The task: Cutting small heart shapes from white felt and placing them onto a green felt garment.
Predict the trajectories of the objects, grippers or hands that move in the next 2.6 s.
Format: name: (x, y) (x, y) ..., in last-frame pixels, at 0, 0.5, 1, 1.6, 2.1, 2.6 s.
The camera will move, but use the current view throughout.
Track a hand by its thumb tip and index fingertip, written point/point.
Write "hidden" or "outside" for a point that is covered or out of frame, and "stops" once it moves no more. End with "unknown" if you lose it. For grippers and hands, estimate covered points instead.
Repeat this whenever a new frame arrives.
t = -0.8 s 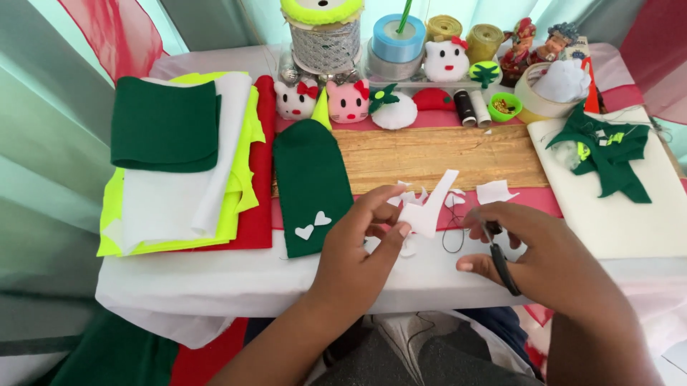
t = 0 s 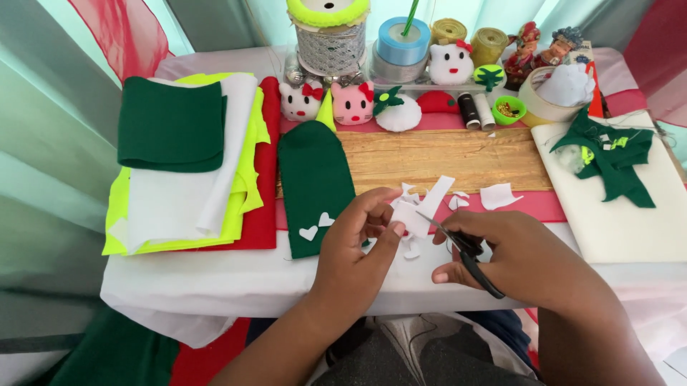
black-handled scissors: (464, 247) (460, 247) (465, 242) (504, 207) (471, 231) (470, 230)
small white felt piece: (414, 217) (410, 221) (406, 222) (451, 243) (422, 241) (418, 239)
left hand: (400, 225)/(401, 193) (405, 236)/(409, 199) (397, 226)/(401, 208) (415, 247)/(430, 245) (400, 249)/(427, 235) (411, 235)/(407, 194)
right hand: (435, 279)/(444, 246) (431, 279)/(438, 249) (432, 263)/(434, 236) (481, 221)/(466, 203) (431, 243)/(444, 226) (425, 243)/(440, 221)

